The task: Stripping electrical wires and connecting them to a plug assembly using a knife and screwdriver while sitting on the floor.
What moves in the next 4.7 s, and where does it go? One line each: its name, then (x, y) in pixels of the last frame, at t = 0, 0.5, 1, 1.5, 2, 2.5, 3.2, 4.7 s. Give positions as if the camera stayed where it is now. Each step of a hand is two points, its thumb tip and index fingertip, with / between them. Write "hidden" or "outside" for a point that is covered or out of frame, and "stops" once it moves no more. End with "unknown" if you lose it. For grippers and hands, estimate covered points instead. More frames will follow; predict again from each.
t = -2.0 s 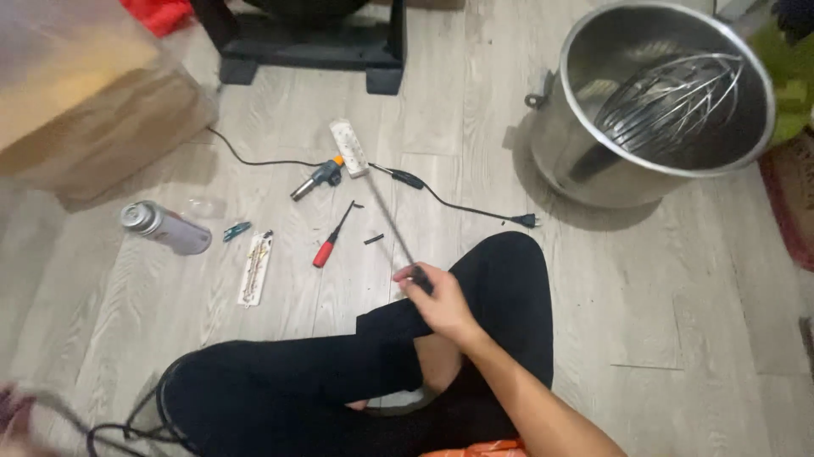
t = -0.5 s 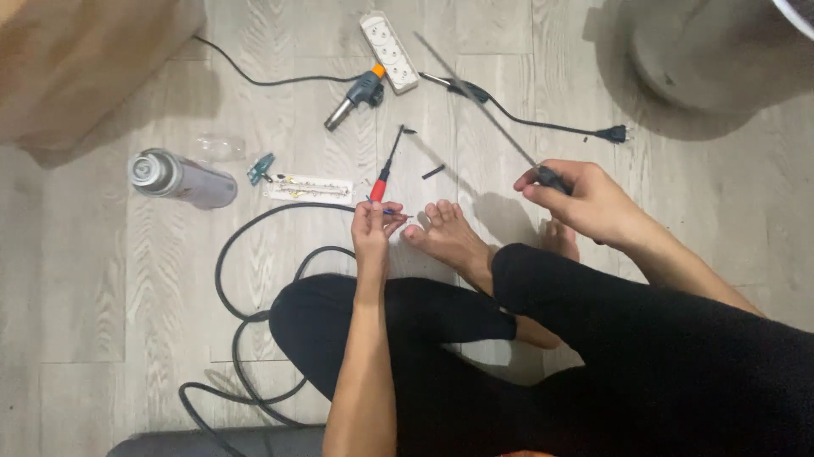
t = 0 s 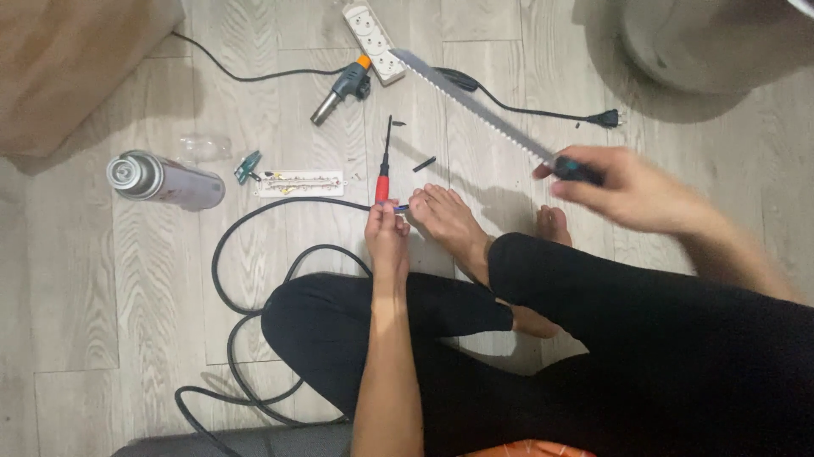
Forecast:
long serrated knife: (493, 122) (654, 182) (451, 235) (451, 240) (436, 223) (434, 220) (417, 213) (470, 130)
thick black power cable with white plug: (221, 292) (228, 279) (272, 245) (275, 245) (270, 247) (268, 245) (250, 256) (223, 288)
left hand: (388, 203)/(393, 207) (385, 208)/(398, 214) (396, 198)/(402, 209) (391, 201)/(400, 214) (389, 199)/(400, 212) (385, 201)/(398, 211) (369, 211)/(377, 215) (356, 192)/(366, 196)
right hand: (559, 188)/(545, 183) (614, 362)/(601, 316) (472, 286)/(474, 287) (468, 284)/(471, 288) (454, 273)/(459, 281) (446, 266)/(453, 276) (418, 252)/(427, 262) (467, 165)/(474, 143)

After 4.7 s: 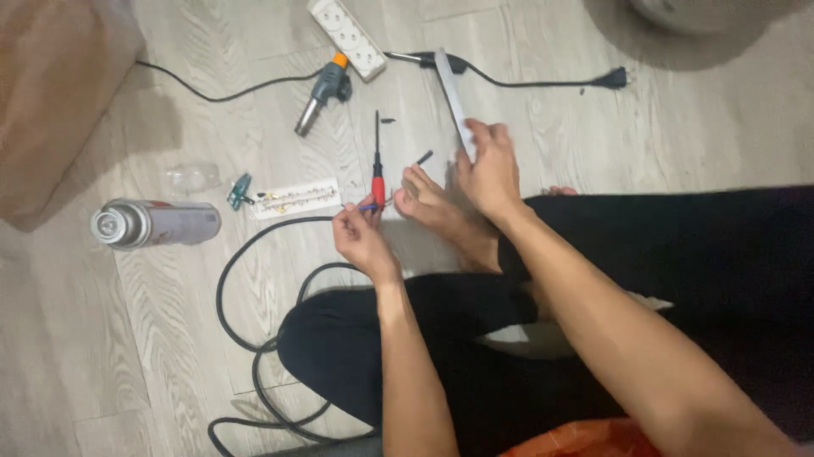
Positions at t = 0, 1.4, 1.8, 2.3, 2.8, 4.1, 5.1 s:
long serrated knife: (459, 121) (474, 128) stops
red-handled screwdriver: (378, 165) (399, 213) (425, 249) (514, 340) (484, 280) (462, 155) (546, 115)
thick black power cable with white plug: (225, 325) (209, 351) (238, 381) (264, 365) (263, 362) (250, 329) (237, 332)
left hand: (348, 204)/(359, 206) (351, 222)/(357, 226) (417, 263)/(417, 262) (462, 316)/(453, 314) (425, 246)/(416, 237) (426, 160)/(426, 157) (389, 186)/(389, 185)
right hand: (462, 158)/(466, 133) (419, 201)/(385, 198) (437, 257)/(411, 232) (490, 312)/(481, 320) (457, 258)/(434, 233) (444, 156)/(434, 139) (506, 98)/(495, 92)

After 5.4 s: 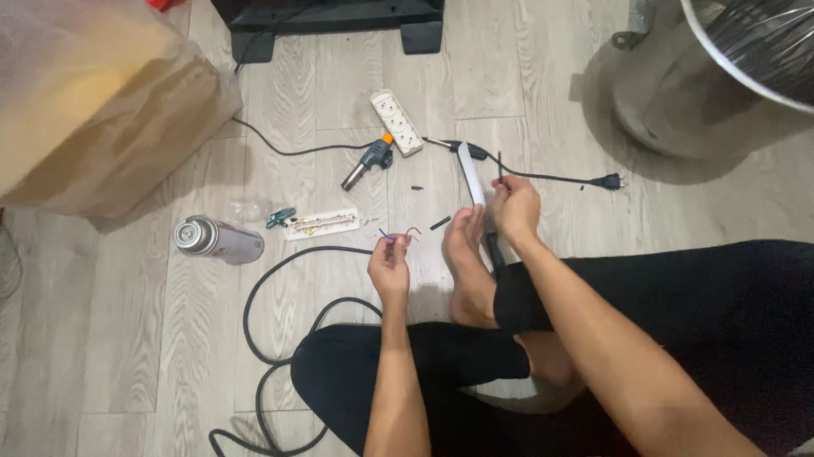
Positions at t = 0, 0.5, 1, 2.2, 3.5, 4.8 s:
long serrated knife: (477, 194) (477, 204) (457, 170) (458, 183) (531, 162) (488, 182)
red-handled screwdriver: (500, 182) (502, 212) stops
thick black power cable with white plug: (249, 343) (251, 342) (257, 337) (260, 324) (251, 336) (254, 328)
left hand: (400, 238)/(404, 240) (398, 233)/(401, 236) (408, 229)/(411, 230) (413, 226)/(420, 232) (387, 237)/(392, 245) (402, 237)/(404, 242)
right hand: (501, 187)/(495, 186) (479, 227)/(492, 227) (444, 210)/(456, 200) (451, 216)/(455, 220) (541, 165)/(542, 165) (511, 214)/(503, 219)

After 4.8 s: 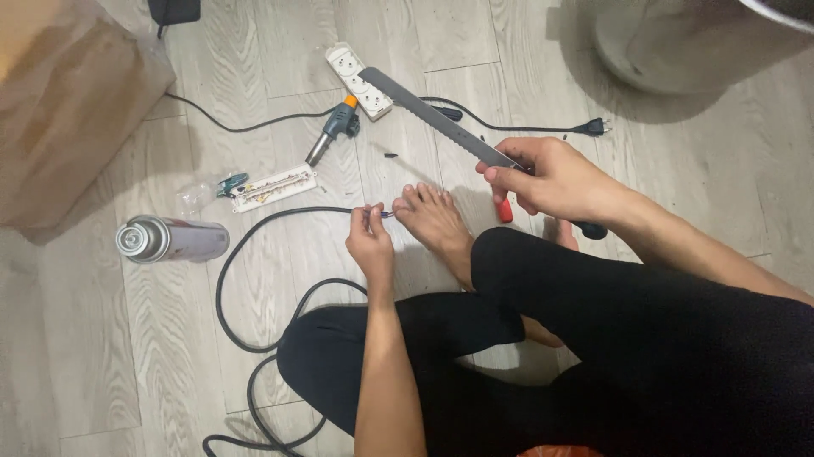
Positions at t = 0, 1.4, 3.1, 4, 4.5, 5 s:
long serrated knife: (468, 142) (487, 145) (670, 182) (429, 237) (422, 241) (404, 209)
thick black power cable with white plug: (225, 328) (226, 325) (234, 311) (244, 295) (249, 282) (249, 282)
left hand: (376, 209)/(379, 214) (356, 208)/(363, 213) (399, 218)/(405, 204) (387, 217)/(397, 230) stops
right hand: (492, 174)/(483, 180) (494, 173)/(510, 198) (677, 310)/(644, 255) (441, 279)/(449, 290) (439, 279)/(443, 290) (416, 240)/(423, 255)

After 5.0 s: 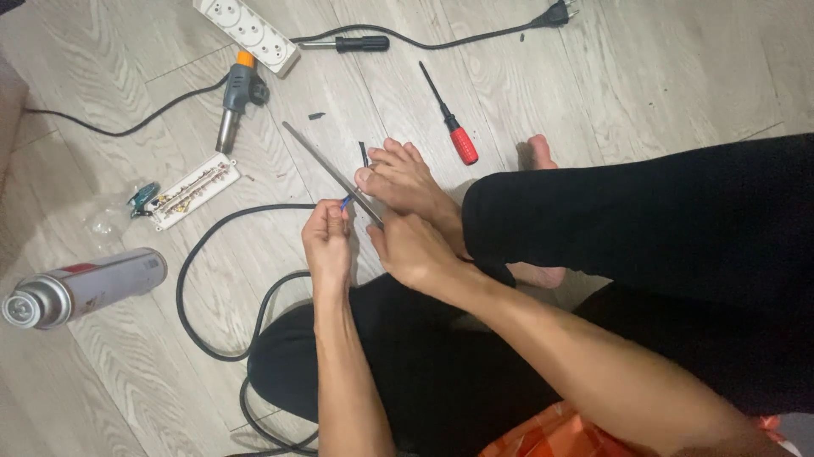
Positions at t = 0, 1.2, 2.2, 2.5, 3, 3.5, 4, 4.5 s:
long serrated knife: (350, 190) (362, 212) (353, 175) (350, 157) (353, 332) outside (384, 454) (279, 195)
thick black power cable with white plug: (188, 330) (185, 336) (177, 364) (175, 408) outside outside outside outside
left hand: (334, 203)/(351, 217) (328, 207)/(345, 220) (297, 222)/(318, 234) (304, 282)/(334, 302) outside outside outside (351, 348)/(358, 377)
right hand: (372, 225)/(387, 236) (401, 251)/(414, 265) (382, 232)/(403, 230) (373, 283)/(373, 254) (395, 435)/(420, 453) outside outside (351, 275)/(352, 267)

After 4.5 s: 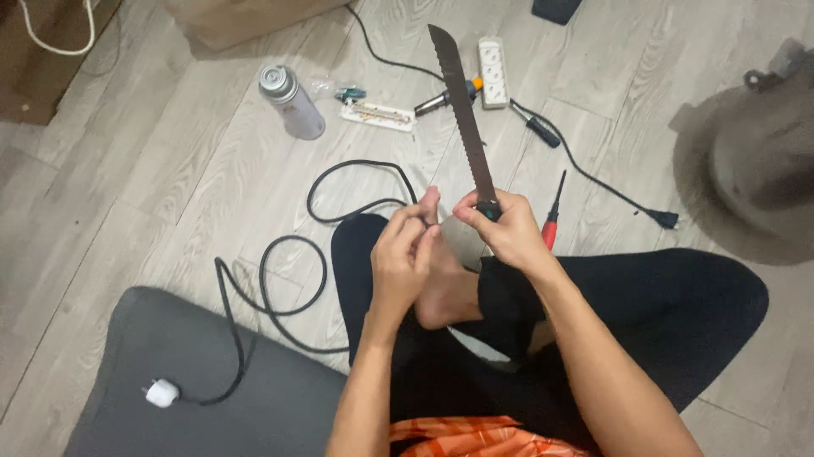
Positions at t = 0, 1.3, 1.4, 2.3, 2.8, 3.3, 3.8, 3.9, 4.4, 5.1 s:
long serrated knife: (468, 137) (468, 149) (465, 164) (420, 238) (411, 237) (404, 223) (396, 204) (403, 224) (406, 205) (419, 252)
thick black power cable with white plug: (312, 213) (304, 199) (299, 202) (337, 181) (334, 185) (328, 186) (319, 190) (320, 191) (322, 192) (310, 195)
left hand: (440, 224)/(421, 246) (393, 207)/(399, 214) (390, 208)/(395, 214) (386, 198)/(391, 205) (383, 197)/(388, 207) (379, 197)/(383, 209) (373, 199)/(383, 209) (374, 200)/(384, 210) (378, 216)/(383, 222) (381, 221)/(378, 225)
right hand: (453, 208)/(456, 206) (470, 191)/(462, 184) (467, 224)/(466, 202) (444, 317)/(439, 264) (432, 316)/(426, 260) (420, 303)/(417, 244) (406, 274)/(408, 231) (415, 295)/(418, 244) (411, 243)/(415, 199) (436, 305)/(439, 281)

